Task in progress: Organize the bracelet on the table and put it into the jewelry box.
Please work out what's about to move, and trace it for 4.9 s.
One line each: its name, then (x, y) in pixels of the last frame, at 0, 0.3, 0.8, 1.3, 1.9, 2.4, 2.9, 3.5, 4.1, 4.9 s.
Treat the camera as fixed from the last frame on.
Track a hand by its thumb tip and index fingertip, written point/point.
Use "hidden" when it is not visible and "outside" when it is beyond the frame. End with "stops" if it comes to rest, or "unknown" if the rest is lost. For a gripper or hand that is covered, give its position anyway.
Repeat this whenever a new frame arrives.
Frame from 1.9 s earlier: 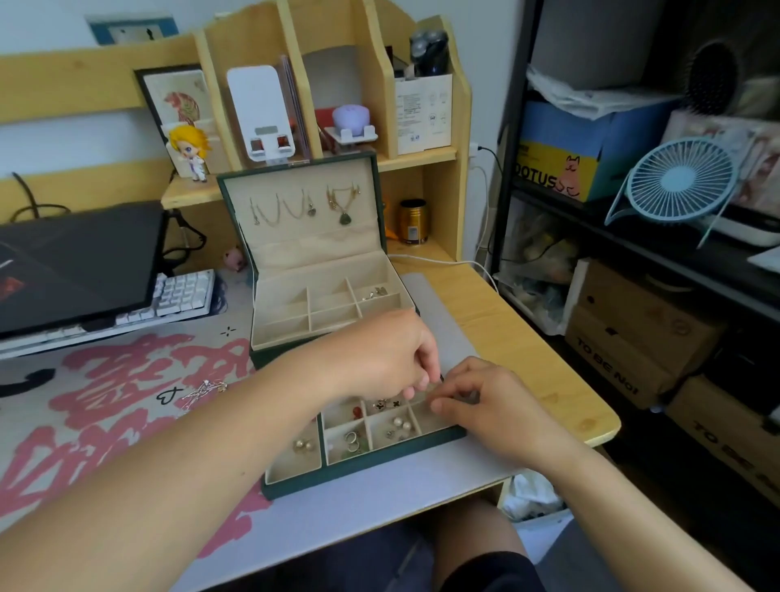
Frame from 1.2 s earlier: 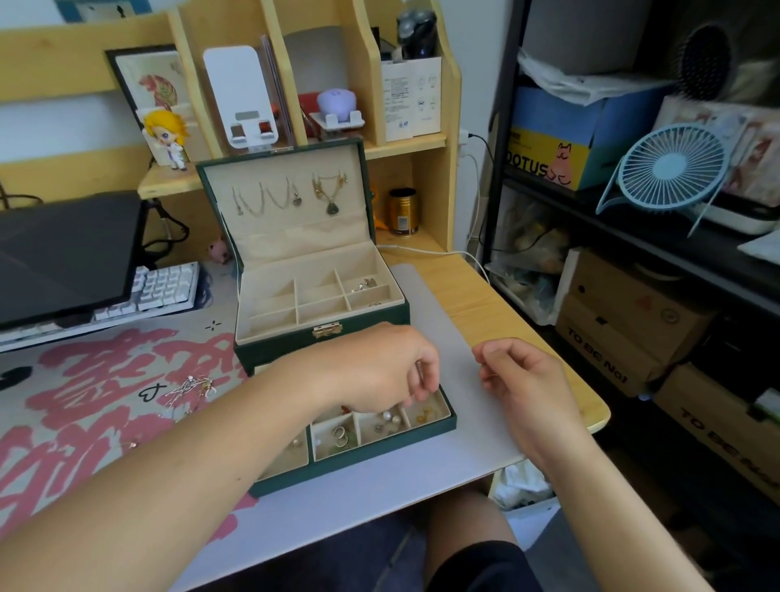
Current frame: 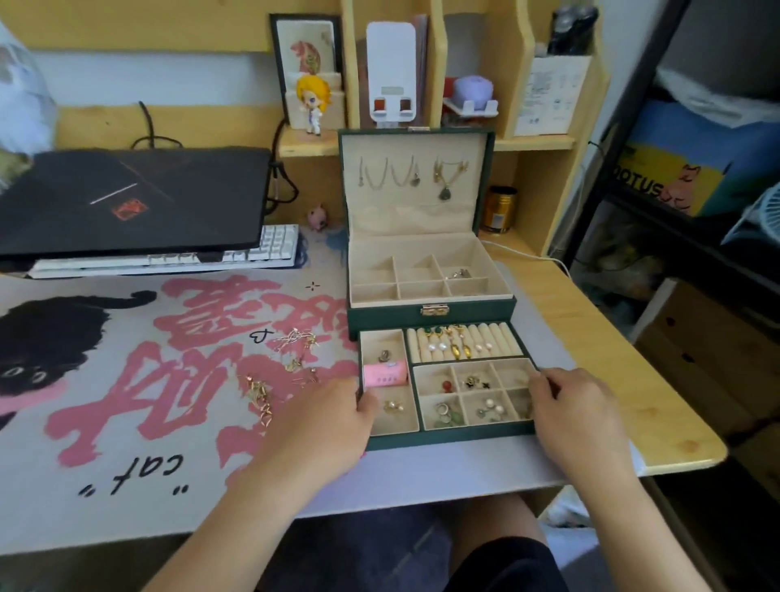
green jewelry tray: (448, 381) (446, 386) (386, 378) (121, 393) (97, 371) stops
silver bow dangle earring: (291, 337) (291, 337) (291, 337) (291, 337) (291, 337) (299, 333) (289, 265) (287, 278) (264, 272) (338, 179)
silver bow dangle earring: (305, 342) (305, 342) (305, 342) (305, 342) (305, 342) (305, 342) (300, 318) (295, 290) (313, 329) (397, 167)
left hand: (371, 381)/(360, 413) (353, 407)/(340, 434) (278, 383)/(265, 422) outside (58, 351)/(63, 357) (298, 330)/(299, 327) (274, 268)/(284, 260) (284, 280)/(289, 263) (253, 267)/(259, 256) (329, 160)/(337, 149)
right hand: (542, 372)/(537, 396) (552, 386)/(540, 392) (488, 376)/(479, 388) (320, 368)/(311, 379) (328, 373)/(313, 377) (340, 369)/(316, 372) (331, 316)/(311, 321) (292, 289)/(276, 269) (326, 307)/(313, 317) (394, 174)/(382, 166)

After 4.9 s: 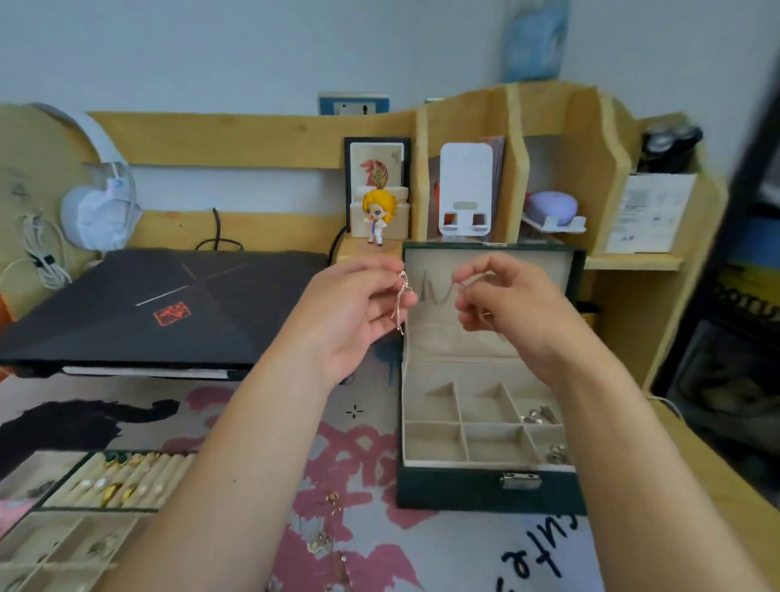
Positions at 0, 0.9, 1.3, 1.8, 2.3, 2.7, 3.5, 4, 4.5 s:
silver bow dangle earring: (401, 299) (409, 329) (408, 331) (406, 324) (406, 321) (414, 333) (424, 386) (418, 410) (418, 410)
silver bow dangle earring: (470, 286) (448, 324) (439, 320) (429, 359) (425, 365) (428, 368) (433, 392) (426, 411) (426, 411)
left hand: (394, 278)/(404, 267) (395, 310)/(407, 300) (401, 314)/(410, 305) (394, 310)/(396, 301) (390, 309)/(394, 299) (396, 312)/(402, 303) (394, 352)/(412, 360) (387, 352)/(406, 355) (356, 313)/(373, 315)
right hand: (469, 297)/(454, 286) (442, 308)/(432, 301) (444, 323)/(432, 307) (434, 342)/(424, 332) (425, 353)/(428, 336) (427, 339)/(427, 334) (438, 374)/(430, 377) (443, 390)/(427, 392) (335, 482)/(320, 488)

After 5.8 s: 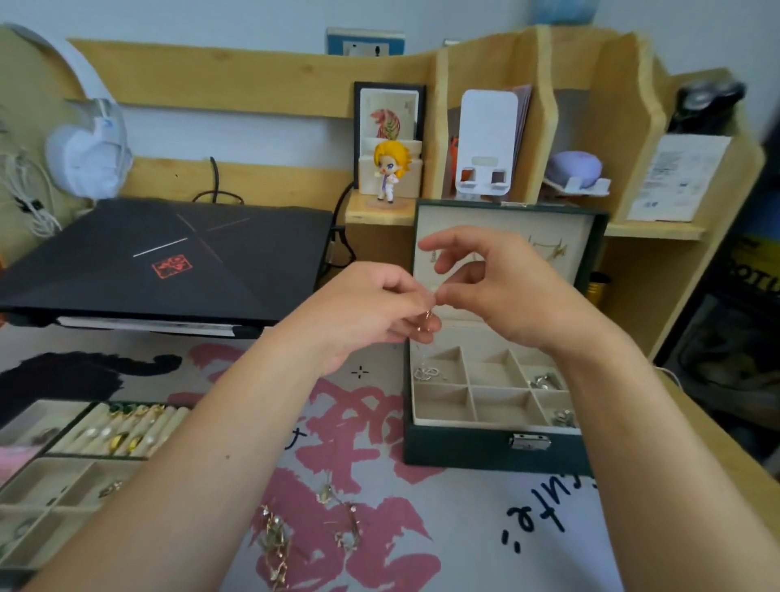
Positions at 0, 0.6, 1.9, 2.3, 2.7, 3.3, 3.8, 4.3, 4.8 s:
gold flower dangle earring: (427, 317) (227, 427) (444, 268) (472, 258) (471, 283) (499, 278) (493, 344) (480, 361) (476, 371)
gold flower dangle earring: (325, 492) (325, 492) (450, 283) (489, 265) (480, 270) (503, 285) (499, 346) (488, 359) (490, 368)
left hand: (434, 302)/(436, 308) (214, 428)/(235, 420) (439, 246)/(439, 241) (464, 262)/(466, 263) (469, 266)/(473, 267) (445, 271)/(462, 272) (452, 305)/(464, 310) (453, 311)/(465, 318) (453, 313)/(465, 319)
right hand: (438, 293)/(418, 245) (375, 473)/(352, 490) (458, 269)/(451, 278) (500, 248)/(487, 250) (481, 252)/(470, 249) (507, 261)/(499, 267) (499, 321)/(495, 327) (495, 329)/(490, 332) (499, 350)/(493, 352)

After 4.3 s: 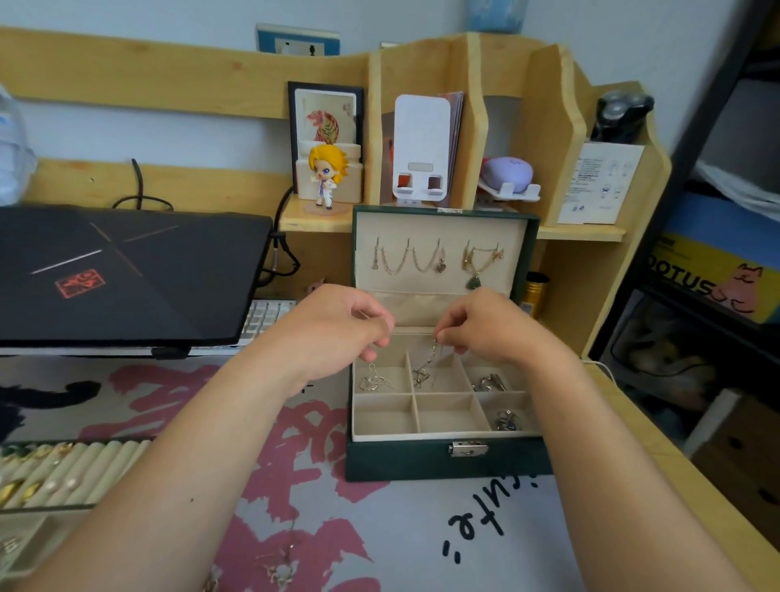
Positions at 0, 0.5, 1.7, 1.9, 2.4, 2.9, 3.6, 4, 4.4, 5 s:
gold flower dangle earring: (424, 366) (421, 375) (418, 382) stops
gold flower dangle earring: (429, 365) (433, 373) (443, 387) stops
small pearl drop earrings: (283, 566) (283, 566) (271, 563) (263, 547) (241, 504) (191, 525) (188, 545) (188, 552) outside outside
gold chain-link jewelry: outside outside outside outside outside outside outside outside outside (214, 562)
left hand: (390, 319)/(403, 326) (391, 322)/(403, 327) (206, 558)/(223, 508) (154, 556)/(200, 519) (172, 560)/(188, 517) (181, 560)/(165, 516) (174, 562)/(160, 554) (170, 560)/(168, 573) outside outside
right hand: (438, 334)/(434, 337) (443, 353)/(438, 356) outside/(281, 556) (300, 532)/(288, 550) (247, 495)/(200, 478) (201, 518)/(152, 489) (193, 545)/(170, 542) (195, 549)/(167, 545) (215, 549)/(221, 550) (218, 484)/(217, 501)

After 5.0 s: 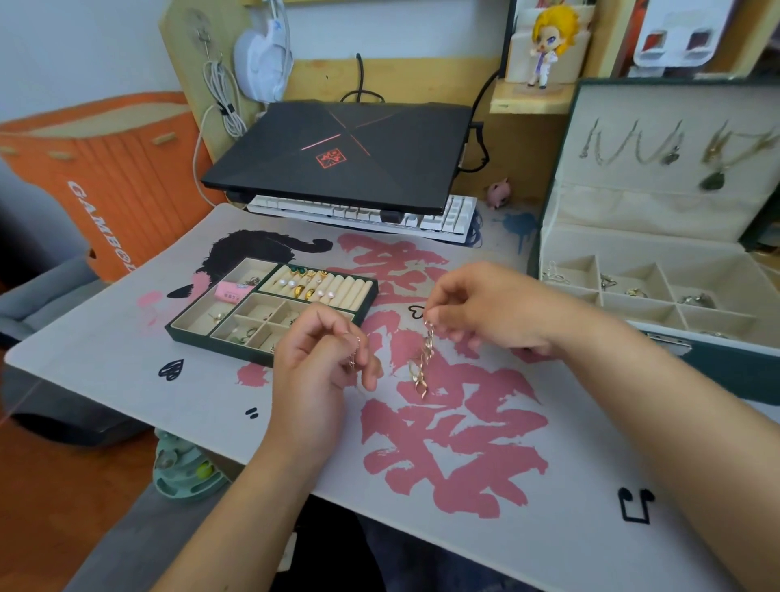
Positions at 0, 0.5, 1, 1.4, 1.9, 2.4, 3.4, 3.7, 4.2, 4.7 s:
small pearl drop earrings: (353, 363) (372, 350) (421, 368) (398, 370) (392, 367) (387, 363) hidden hidden (393, 272) (400, 273)
gold chain-link jewelry: (424, 361) (447, 305) (427, 311) (399, 321) (416, 310) (412, 311) (410, 251) (403, 228) (447, 243) (463, 256)
left hand: (354, 344)/(353, 350) (363, 343)/(363, 348) (424, 362)/(416, 365) (389, 347)/(387, 349) (399, 347)/(395, 348) (388, 331)/(388, 333) (381, 247)/(380, 240) (367, 226)/(366, 217) (387, 275)/(380, 271) (441, 262)/(437, 259)
right hand: (429, 312)/(428, 323) (440, 258)/(438, 268) (429, 276)/(425, 278) (432, 288)/(424, 286) (439, 253)/(434, 260) (446, 281)/(439, 286) (434, 314)/(406, 282) (423, 281)/(407, 278) (457, 231)/(443, 266) (469, 233)/(464, 275)

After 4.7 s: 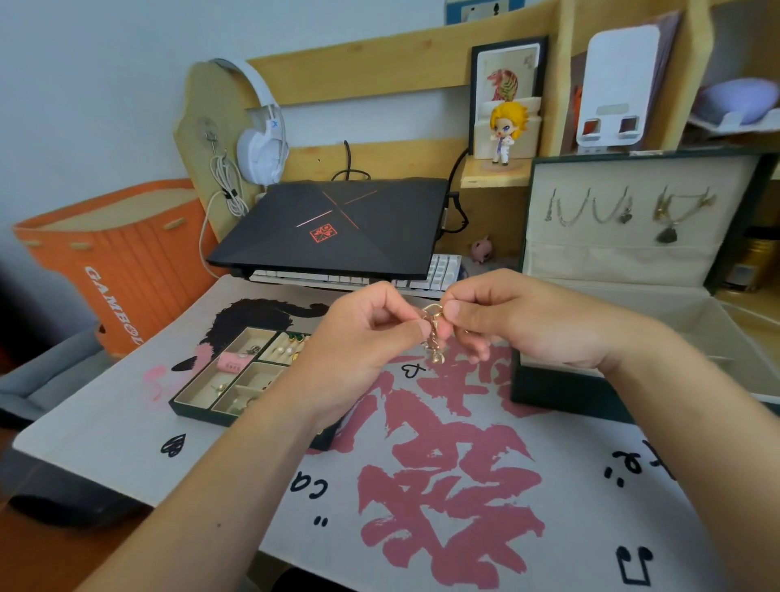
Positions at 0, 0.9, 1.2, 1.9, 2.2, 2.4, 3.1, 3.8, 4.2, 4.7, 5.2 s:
small pearl drop earrings: (384, 344) (396, 344) (414, 382) stops
gold chain-link jewelry: (433, 332) (448, 342) (464, 341) (439, 310) (441, 315) (441, 326) (448, 320) (459, 328) (460, 334) (472, 318) (462, 318)
left hand: (422, 329)/(418, 327) (394, 331)/(396, 336) (413, 366)/(415, 372) (439, 312)/(444, 306) (441, 314)/(443, 312) (444, 313)/(452, 311) (440, 307)/(455, 296) (448, 325)/(458, 301) (452, 341)/(457, 331) (464, 325)/(474, 330) (453, 311)/(462, 312)
right hand: (444, 304)/(442, 342) (453, 326)/(454, 359) (470, 323)/(473, 356) (456, 288)/(457, 324) (460, 289)/(457, 323) (462, 298)/(451, 324) (461, 300)/(477, 335) (467, 305)/(473, 341) (475, 301)/(478, 336) (479, 305)/(483, 338) (477, 307)/(467, 333)

